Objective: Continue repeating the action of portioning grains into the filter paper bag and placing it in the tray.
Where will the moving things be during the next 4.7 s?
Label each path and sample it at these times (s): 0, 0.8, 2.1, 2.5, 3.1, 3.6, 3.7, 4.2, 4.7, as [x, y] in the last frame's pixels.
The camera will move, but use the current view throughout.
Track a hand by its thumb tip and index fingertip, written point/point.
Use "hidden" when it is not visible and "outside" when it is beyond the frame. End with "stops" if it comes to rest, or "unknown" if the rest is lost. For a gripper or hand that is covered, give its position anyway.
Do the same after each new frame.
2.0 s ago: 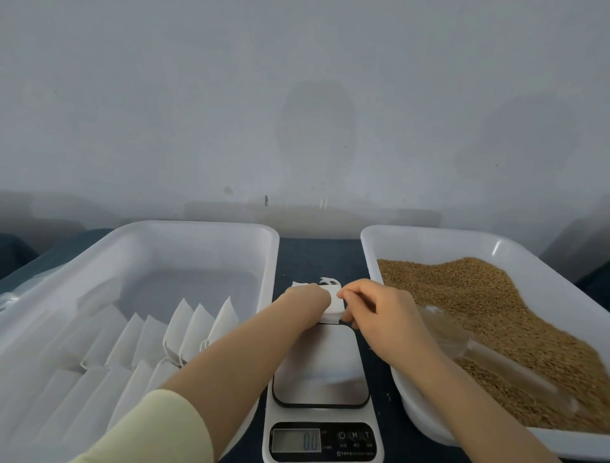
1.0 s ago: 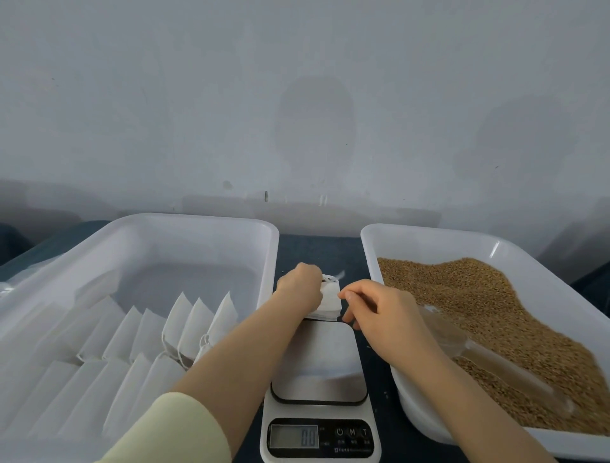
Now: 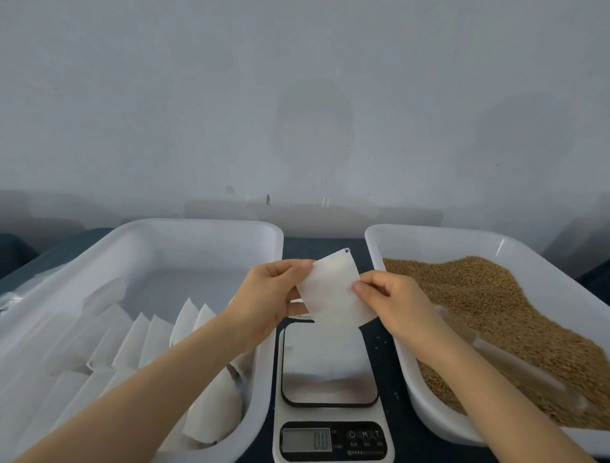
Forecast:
white filter paper bag: [335, 290] [357, 324] [317, 282] [329, 292] [333, 280] [327, 286] [326, 284] [322, 305] [335, 321]
left hand: [309, 262]/[324, 269] [335, 296]/[341, 305] [338, 281]/[337, 297] [325, 283]/[328, 300] [316, 259]/[312, 252] [301, 255]/[305, 281] [318, 266]/[311, 256] [344, 321]/[338, 285] [352, 345]/[351, 300]
right hand: [353, 281]/[344, 291] [350, 272]/[349, 283] [333, 290]/[339, 300] [339, 284]/[349, 292] [348, 282]/[339, 287] [348, 279]/[339, 284] [348, 279]/[337, 291] [337, 286]/[341, 305] [349, 272]/[348, 286]

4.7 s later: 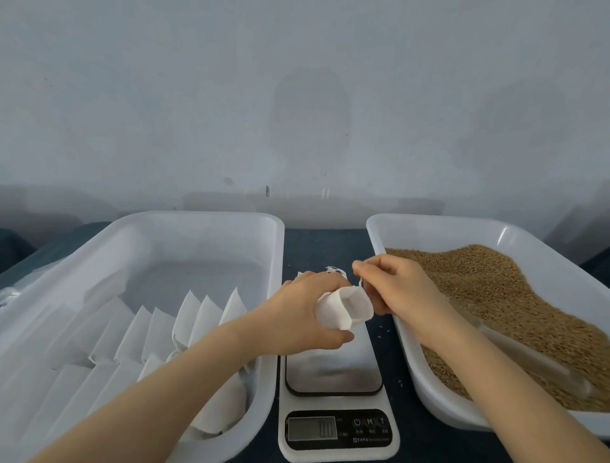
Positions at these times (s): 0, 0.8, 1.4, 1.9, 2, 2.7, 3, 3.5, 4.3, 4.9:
white filter paper bag: [341, 309] [336, 311] [335, 313] [335, 315] [336, 315] [339, 323] [338, 317] [340, 318] [337, 327] [340, 330]
clear plastic scoop: [479, 327] [457, 318] [496, 307] [465, 324] [461, 322] [455, 306] [454, 293] [456, 283] [409, 288] [407, 285]
left hand: [356, 334]/[355, 289] [358, 338]/[346, 282] [357, 338]/[345, 285] [357, 340]/[346, 286] [357, 340]/[346, 286] [361, 348]/[353, 294] [359, 341]/[348, 284] [359, 337]/[345, 289] [368, 326]/[346, 296] [366, 328]/[358, 302]
right hand: [352, 261]/[351, 275] [458, 333]/[475, 329] [490, 314]/[522, 318] [444, 319]/[462, 330] [446, 316]/[464, 325] [444, 310]/[459, 318] [461, 307]/[470, 313] [484, 302]/[474, 279] [429, 293]/[425, 270] [429, 285]/[416, 261]

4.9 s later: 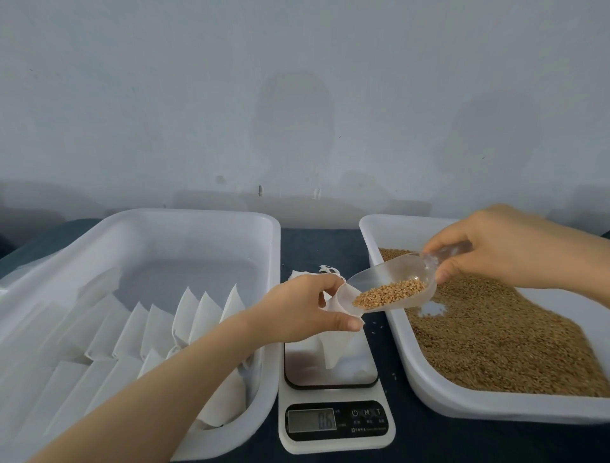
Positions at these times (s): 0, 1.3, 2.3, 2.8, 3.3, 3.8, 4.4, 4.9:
clear plastic scoop: [405, 280] [392, 264] [375, 255] [418, 213] [492, 311] [482, 317] [472, 322] [487, 323]
left hand: [365, 322]/[355, 298] [365, 317]/[348, 298] [362, 319]/[336, 285] [355, 311]/[337, 284] [356, 311]/[340, 282] [357, 313]/[338, 284] stops
right hand: [425, 280]/[412, 258] [400, 260]/[384, 236] [387, 247]/[389, 222] [428, 212]/[438, 176] [506, 345]/[495, 295] [505, 345]/[482, 296] [477, 345]/[463, 302] [500, 343]/[516, 332]

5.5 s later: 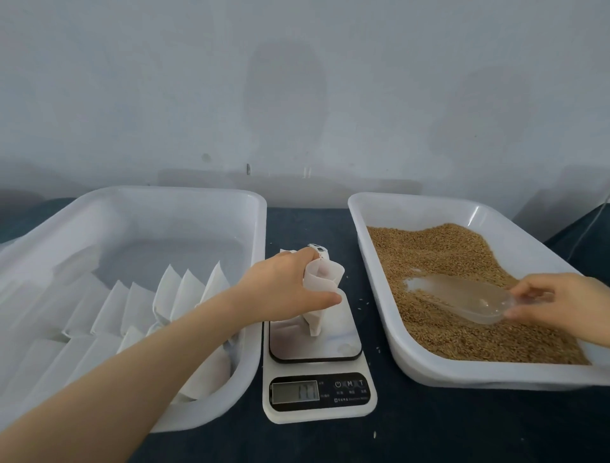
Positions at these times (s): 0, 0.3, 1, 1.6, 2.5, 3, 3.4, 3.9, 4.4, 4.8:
white filter paper bag: [319, 288] [321, 291] [318, 300] [319, 301] [319, 296] [318, 294] stops
clear plastic scoop: [477, 300] [468, 269] [372, 240] [367, 242] [438, 221] [463, 261] [468, 290] [460, 307] [469, 305] [467, 300]
right hand: [504, 321]/[499, 302] [501, 283]/[489, 252] [402, 239]/[394, 216] [386, 232]/[377, 202] [468, 235]/[470, 211] [475, 274]/[492, 263] [497, 310]/[491, 282] [472, 321]/[463, 296] [488, 320]/[481, 298] [491, 311]/[483, 290]

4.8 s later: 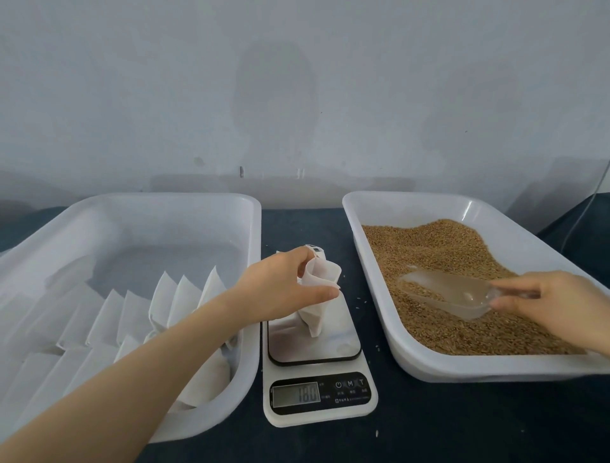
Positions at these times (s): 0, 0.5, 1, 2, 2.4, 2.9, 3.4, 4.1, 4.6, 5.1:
clear plastic scoop: [463, 295] [412, 250] [361, 243] [418, 279] [443, 296] stops
left hand: [337, 286]/[318, 264] [336, 285]/[319, 259] [339, 284]/[321, 266] [335, 283]/[318, 263] [335, 290]/[320, 266] [317, 290]/[300, 279] [316, 289]/[311, 276] [322, 291]/[315, 271] [322, 290]/[315, 272] [311, 274]/[302, 276]
right hand: [487, 305]/[479, 284] [446, 255]/[426, 233] [385, 230]/[369, 206] [430, 287]/[442, 292] [321, 287]/[310, 270] [334, 265]/[327, 250] [331, 278]/[327, 266] [333, 281]/[327, 264] [333, 281]/[327, 265] [335, 272]/[327, 263]

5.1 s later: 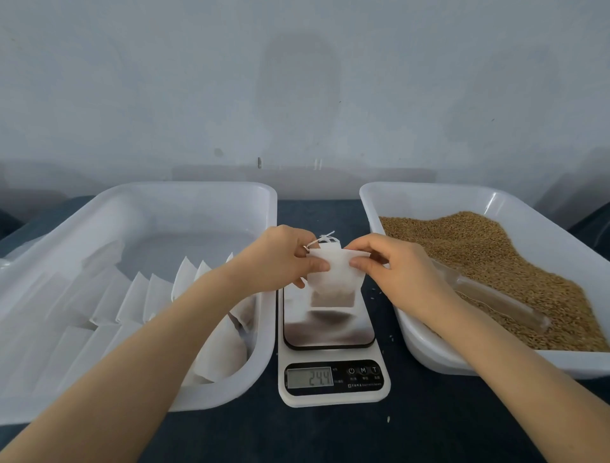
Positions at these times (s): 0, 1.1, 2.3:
white filter paper bag: [335, 277] [326, 264] [125, 252]
left hand: [326, 262]/[317, 264] [319, 248]/[306, 259] [107, 253]/[105, 260]
right hand: [350, 261]/[342, 252] [349, 258]/[345, 255] [360, 251]/[346, 248]

